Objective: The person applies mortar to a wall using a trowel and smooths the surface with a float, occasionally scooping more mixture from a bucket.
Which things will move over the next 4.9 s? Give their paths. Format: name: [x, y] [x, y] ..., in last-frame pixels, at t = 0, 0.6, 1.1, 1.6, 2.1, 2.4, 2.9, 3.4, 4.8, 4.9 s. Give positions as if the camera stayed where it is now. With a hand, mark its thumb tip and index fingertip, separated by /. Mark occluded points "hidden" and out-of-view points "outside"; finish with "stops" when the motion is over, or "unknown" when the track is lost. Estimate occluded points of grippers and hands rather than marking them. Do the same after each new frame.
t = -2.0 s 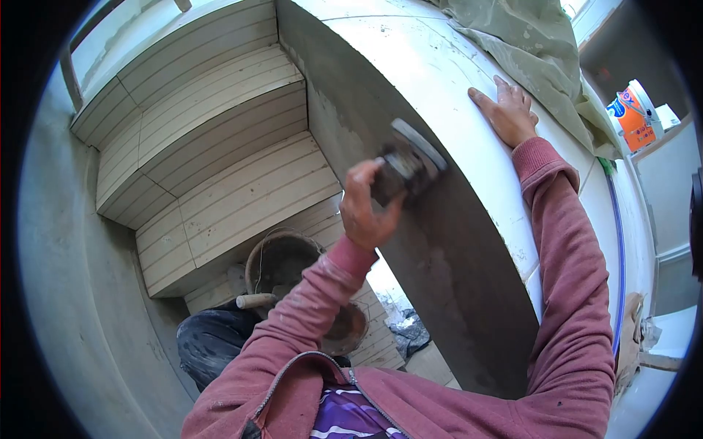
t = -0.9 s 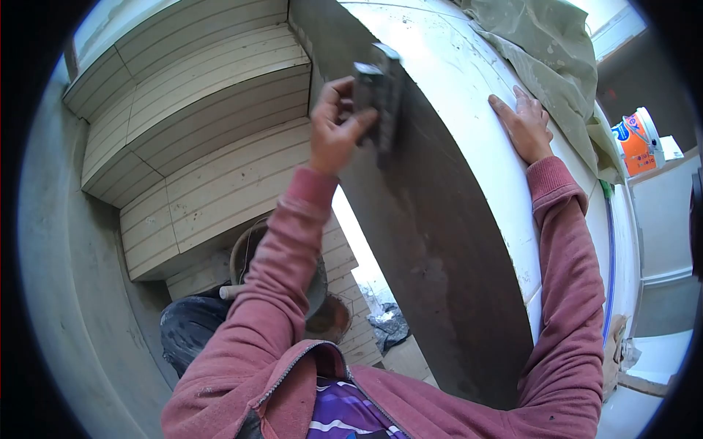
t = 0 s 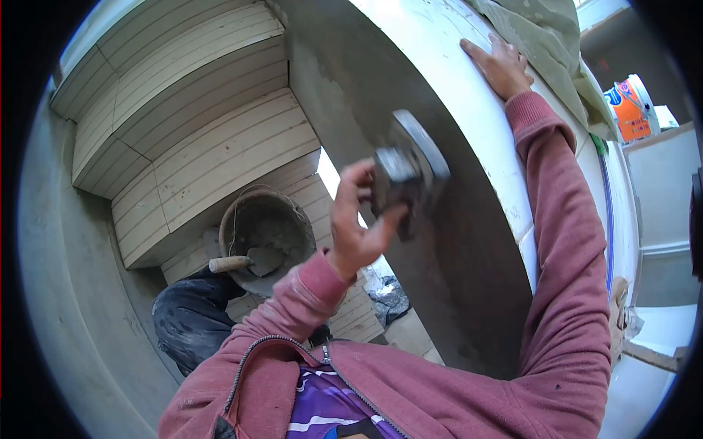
grey plastering float: [411, 173] [461, 209] [346, 57] [342, 72] [307, 28] [348, 41] [424, 199] [325, 33] [349, 107] [334, 150]
left hand: [408, 211]/[386, 168] [431, 231]/[429, 201] [339, 56]/[313, 44] [329, 60]/[326, 64] [313, 30]/[299, 14] [343, 53]/[332, 27] [403, 230]/[399, 187] [322, 34]/[319, 12] [320, 108]/[338, 93] [308, 140]/[324, 124]

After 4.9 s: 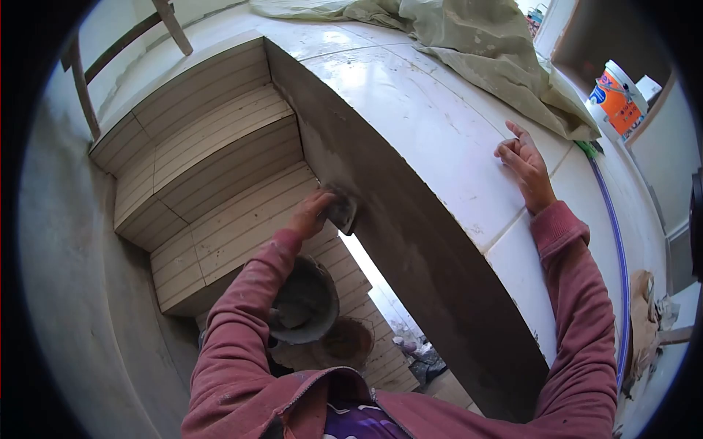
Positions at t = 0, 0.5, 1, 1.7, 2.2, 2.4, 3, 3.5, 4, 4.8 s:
grey plastering float: [342, 211] [325, 123] [340, 134] [413, 209] [487, 394] [364, 368] [305, 338] [273, 322] [246, 307] [230, 257]
left hand: [320, 204]/[331, 189] [318, 123]/[319, 119] [340, 152]/[326, 122] [402, 230]/[388, 193] [457, 400]/[479, 379] [354, 378]/[360, 354] [300, 347]/[288, 322] [260, 323]/[267, 305] [222, 298]/[237, 285] [219, 258]/[225, 249]
right hand: [501, 147]/[507, 126] [503, 148]/[506, 125] [501, 149]/[507, 126] [495, 150]/[503, 126] [518, 144]/[519, 127] [546, 172]/[541, 157] [549, 190]/[545, 169] [546, 193]/[543, 170] [541, 192]/[541, 169] [533, 193]/[533, 170]

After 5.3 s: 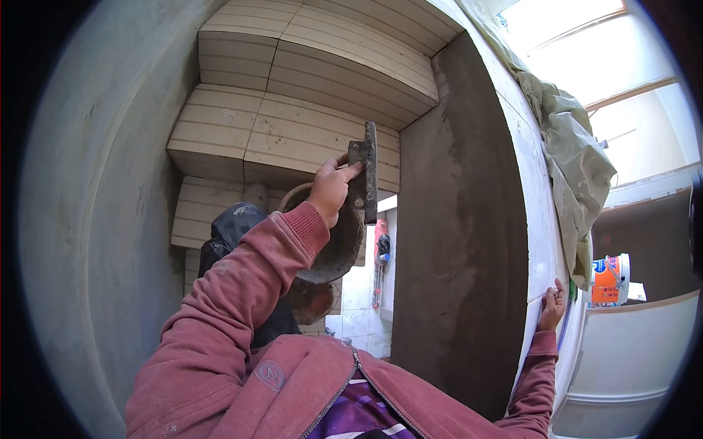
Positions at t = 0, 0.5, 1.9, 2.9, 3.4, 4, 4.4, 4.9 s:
grey plastering float: [366, 172] [357, 176] [280, 310] [276, 312] [276, 306] [280, 303] [280, 303] [290, 305]
small wetting brush: hidden hidden hidden hidden [305, 285] [304, 290] [302, 296] [305, 305]
left hand: [358, 163]/[358, 158] [346, 164]/[357, 163] [272, 294]/[278, 299] [272, 290]/[278, 295] [282, 292]/[286, 297] [278, 287]/[281, 292] [282, 287]/[285, 294] [297, 293]/[290, 295]
right hand: [550, 288]/[556, 277] [551, 287]/[554, 277] [298, 300]/[307, 295] [296, 295]/[296, 297] [298, 292]/[297, 291] [301, 297]/[299, 298] [304, 298]/[302, 297] [313, 308]/[319, 303]

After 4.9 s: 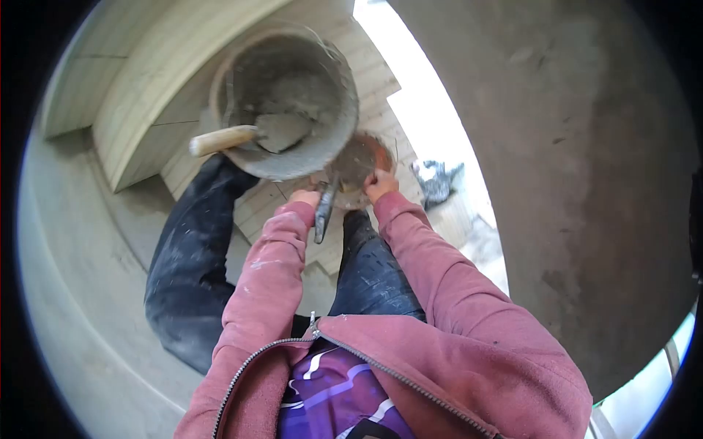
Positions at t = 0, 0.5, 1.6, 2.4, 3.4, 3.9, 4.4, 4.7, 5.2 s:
grey plastering float: [325, 209] [333, 284] [159, 84] hidden hidden hidden hidden hidden hidden
left hand: [324, 189]/[321, 193] [318, 286]/[298, 246] [144, 94]/[138, 84] unknown
right hand: [363, 188]/[368, 176] [383, 221]/[386, 197] unknown

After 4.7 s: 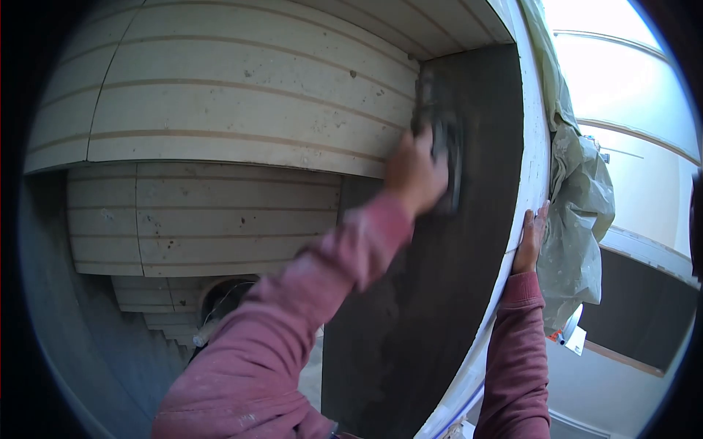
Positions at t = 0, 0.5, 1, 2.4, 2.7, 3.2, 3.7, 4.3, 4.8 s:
grey plastering float: [443, 159] [448, 109] [463, 112] [511, 93] [473, 94] [475, 105] [492, 91] [486, 174] [481, 224]
left hand: [443, 160]/[424, 130] [448, 114]/[428, 88] [458, 110]/[443, 87] [513, 87]/[497, 56] [477, 83]/[457, 56] [482, 90]/[461, 62] [492, 90]/[473, 56] [483, 169]/[476, 124] [474, 219]/[477, 170]

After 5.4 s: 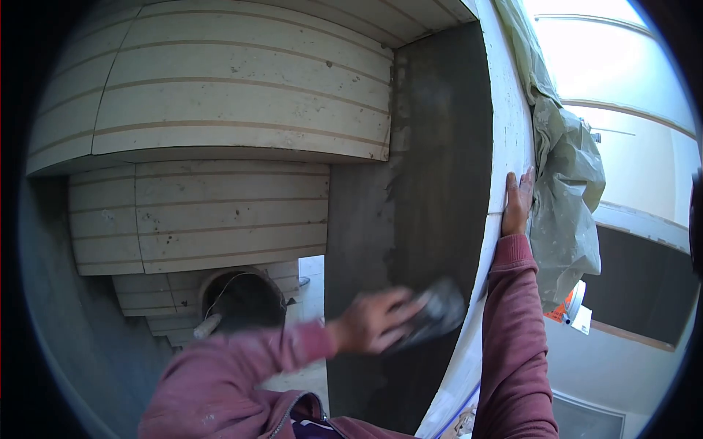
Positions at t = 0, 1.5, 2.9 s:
grey plastering float: [428, 314] [248, 312] [250, 312]
left hand: [402, 321]/[418, 293] [243, 301]/[240, 294] [245, 300]/[245, 295]
right hand: [510, 174]/[531, 168] [502, 201]/[505, 184] [501, 203]/[504, 180]

